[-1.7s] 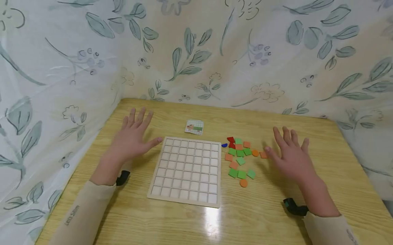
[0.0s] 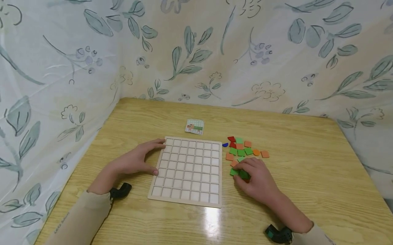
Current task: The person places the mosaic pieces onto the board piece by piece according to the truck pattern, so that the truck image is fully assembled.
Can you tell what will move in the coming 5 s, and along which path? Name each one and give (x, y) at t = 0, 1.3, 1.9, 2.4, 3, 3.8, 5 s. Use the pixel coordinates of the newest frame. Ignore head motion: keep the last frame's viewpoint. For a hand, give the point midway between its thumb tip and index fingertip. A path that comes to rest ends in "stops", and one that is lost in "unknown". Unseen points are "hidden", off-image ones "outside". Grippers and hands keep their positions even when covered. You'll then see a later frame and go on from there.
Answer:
green square tile: (234, 172) (217, 170) stops
green square tile: (249, 151) (249, 151) (249, 151) (249, 151) (249, 151) (248, 156) (232, 162)
right hand: (235, 174) (219, 171) (218, 171) (237, 157) (251, 152) (248, 156) (233, 164)

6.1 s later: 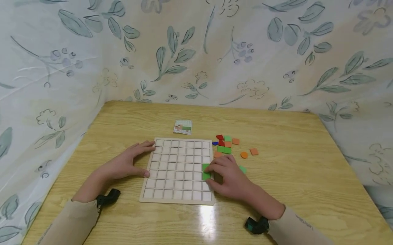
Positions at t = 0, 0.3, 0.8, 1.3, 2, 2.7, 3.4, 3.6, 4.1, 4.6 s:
green square tile: (231, 171) (231, 171) (231, 171) (231, 171) (231, 171) (228, 169) (220, 165) (215, 165) (202, 168) (197, 167)
right hand: (208, 178) (208, 177) (216, 170) (225, 170) (232, 172) (229, 171) (221, 167) (216, 167) (203, 169) (198, 168)

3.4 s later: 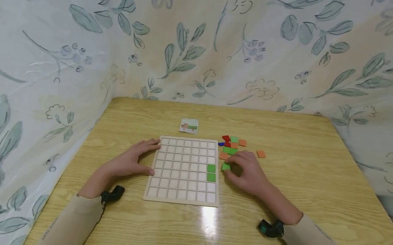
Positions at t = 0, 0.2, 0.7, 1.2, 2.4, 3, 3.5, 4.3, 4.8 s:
green square tile: (226, 166) (221, 166) (207, 168) (202, 167) stops
right hand: (227, 169) (222, 168) (209, 170) (203, 168) (206, 168) (216, 159) (228, 151) (230, 153) (231, 152)

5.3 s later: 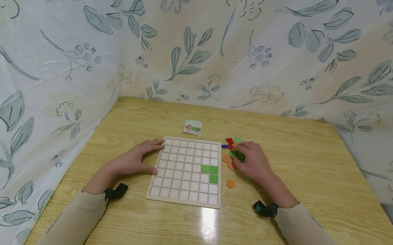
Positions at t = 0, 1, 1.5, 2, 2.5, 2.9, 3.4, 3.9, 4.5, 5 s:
green square tile: (232, 154) (227, 153) (217, 161) (206, 173) (203, 177) stops
right hand: (233, 155) (228, 155) (219, 163) (206, 175) (204, 178) (204, 180) (205, 178) (214, 167) (231, 156) (244, 155)

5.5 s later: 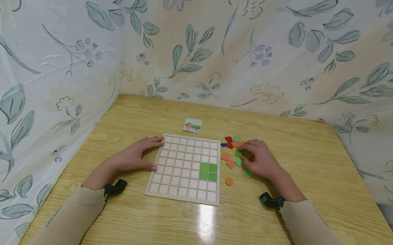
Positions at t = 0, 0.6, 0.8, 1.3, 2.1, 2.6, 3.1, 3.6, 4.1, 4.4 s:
green square tile: (239, 154) (236, 154) (232, 154) (214, 159) (194, 166) stops
right hand: (242, 155) (239, 155) (235, 156) (217, 161) (196, 166) (197, 167) (197, 167) (197, 167) (203, 164) (212, 161)

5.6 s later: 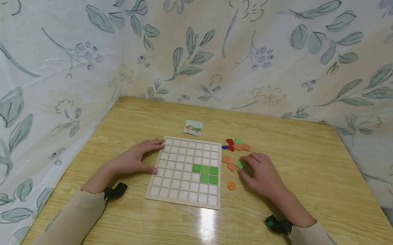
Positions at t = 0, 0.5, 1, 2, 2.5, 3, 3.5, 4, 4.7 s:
light green square tile: (240, 165) (240, 164) (238, 162) (204, 172) (194, 178) stops
right hand: (241, 167) (242, 166) (240, 164) (206, 174) (196, 180) (197, 180) (197, 180) (205, 177) (224, 171)

